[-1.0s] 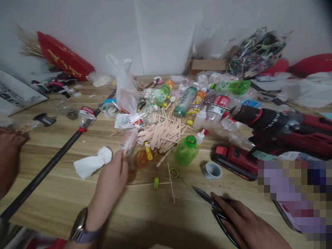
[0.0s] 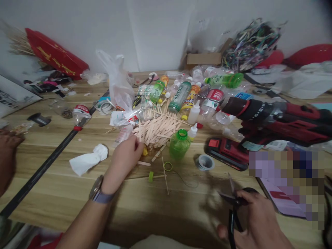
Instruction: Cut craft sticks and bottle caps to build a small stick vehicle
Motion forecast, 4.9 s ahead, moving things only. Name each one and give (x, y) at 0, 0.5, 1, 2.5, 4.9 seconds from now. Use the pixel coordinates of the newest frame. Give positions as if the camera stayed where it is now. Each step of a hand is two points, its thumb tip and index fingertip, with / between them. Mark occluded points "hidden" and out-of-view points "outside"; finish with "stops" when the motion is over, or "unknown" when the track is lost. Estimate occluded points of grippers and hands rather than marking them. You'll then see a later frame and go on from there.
black-handled scissors: (236, 202) (229, 202) (227, 204) (218, 203) (218, 203)
wooden craft stick: hidden (175, 184) (170, 176) (175, 187) (172, 184)
wooden craft stick: hidden (179, 189) (181, 184) (202, 217) (178, 213)
left hand: (140, 142)/(139, 149) (168, 198)/(165, 205) (169, 190)/(163, 194) (174, 210)/(177, 212) (174, 213)/(174, 216)
right hand: (221, 214)/(232, 195) (235, 212)/(225, 192) (232, 206)/(219, 192) (206, 207)/(196, 225) (187, 234)/(184, 248)

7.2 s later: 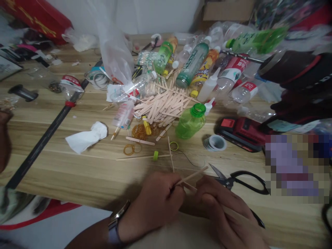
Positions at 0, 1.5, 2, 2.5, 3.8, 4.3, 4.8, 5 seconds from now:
black-handled scissors: (230, 183) (230, 183) (230, 183) (230, 183) (248, 196) (301, 209) (274, 213) (263, 215)
wooden craft stick: (191, 176) (153, 130) (158, 137) stops
wooden craft stick: (200, 193) (211, 191) (208, 189) (205, 187) (199, 168) (204, 177) stops
left hand: (178, 188)/(177, 200) (144, 137)/(145, 130) (133, 143)/(134, 146) (125, 137)/(127, 131) (186, 181)/(188, 178) (189, 197)/(190, 192) (188, 203)/(191, 195) (187, 203)/(193, 193)
right hand: (204, 193)/(202, 209) (194, 186)/(191, 194) unknown

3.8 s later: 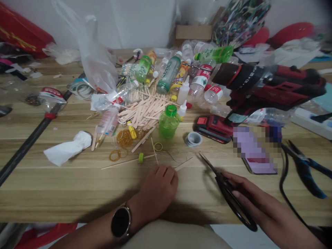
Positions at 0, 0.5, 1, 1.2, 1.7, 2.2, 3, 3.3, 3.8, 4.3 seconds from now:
black-handled scissors: (222, 181) (257, 182) (238, 189) (229, 192) (204, 184) (200, 180) (199, 180) (199, 181) (199, 181) (203, 182)
wooden craft stick: (183, 165) (187, 172) (187, 173) (187, 174) (182, 178) (182, 177) (185, 178) stops
left hand: (172, 179)/(173, 176) (176, 193)/(176, 189) (175, 200)/(178, 191) (174, 200)/(179, 189) (164, 199)/(168, 191) (164, 195)/(168, 191) (163, 202)/(175, 189) (162, 200)/(174, 189) (163, 198)/(172, 188) (160, 201)/(175, 190)
right hand: (231, 189)/(219, 174) (245, 187)/(249, 207) unknown

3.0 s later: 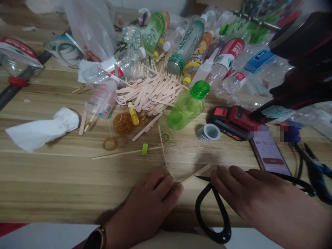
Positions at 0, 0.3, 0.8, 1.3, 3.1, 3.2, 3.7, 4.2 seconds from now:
black-handled scissors: (215, 182) (215, 182) (215, 182) (219, 184) (211, 172) (211, 173) (209, 181) (215, 186)
left hand: (166, 200)/(181, 187) (165, 198)/(180, 187) (168, 196)/(178, 186) (162, 199)/(181, 188) (166, 195)/(180, 186) (165, 195)/(180, 186) (165, 194)/(176, 185) (161, 190)/(169, 185)
right hand: (236, 185)/(218, 183) (236, 185)/(217, 181) (242, 189)/(223, 189) (239, 184)/(213, 175) (232, 178)/(225, 185) (237, 182)/(224, 188) (234, 182)/(225, 188) (233, 194)/(223, 193)

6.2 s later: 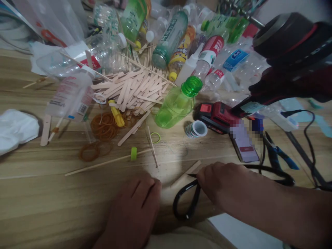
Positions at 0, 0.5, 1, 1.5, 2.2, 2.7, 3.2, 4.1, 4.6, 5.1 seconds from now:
black-handled scissors: (200, 181) (200, 180) (195, 181) (214, 199) (205, 195) (217, 197) (222, 194) (224, 197) (210, 194) (221, 200)
wooden craft stick: (186, 174) (186, 174) (178, 176) (181, 191) (181, 179) (182, 180) (186, 181) (188, 178) stops
left hand: (155, 193)/(161, 186) (153, 191)/(160, 186) (151, 191)/(160, 183) (168, 186)/(176, 196) (183, 197)/(172, 224) (188, 205)/(174, 224) (194, 205)/(177, 228) unknown
right hand: (217, 182)/(210, 189) (215, 184)/(210, 191) (215, 180)/(206, 184) (243, 201)/(207, 186) (212, 200)/(199, 210) (216, 200)/(199, 197) (214, 200)/(201, 200) (215, 202)/(201, 198) (204, 200)/(201, 213) (196, 201)/(199, 196)

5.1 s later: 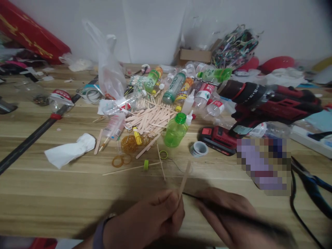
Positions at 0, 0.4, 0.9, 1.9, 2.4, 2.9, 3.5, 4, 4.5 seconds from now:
black-handled scissors: (212, 205) (208, 205) (205, 202) (205, 204) (206, 206) (202, 201) (218, 205) (202, 204) (214, 210)
wooden craft stick: (186, 183) (186, 183) (184, 183) (184, 185) (183, 189) (184, 186) (177, 186) (177, 189) (185, 192)
right hand: (187, 197)/(198, 205) (182, 197)/(189, 209) (210, 203)/(197, 199) (208, 205)/(196, 199) (213, 211)/(196, 201) (192, 201)/(198, 223) (211, 210)/(202, 211) (217, 213)/(197, 193) (206, 211)/(200, 218)

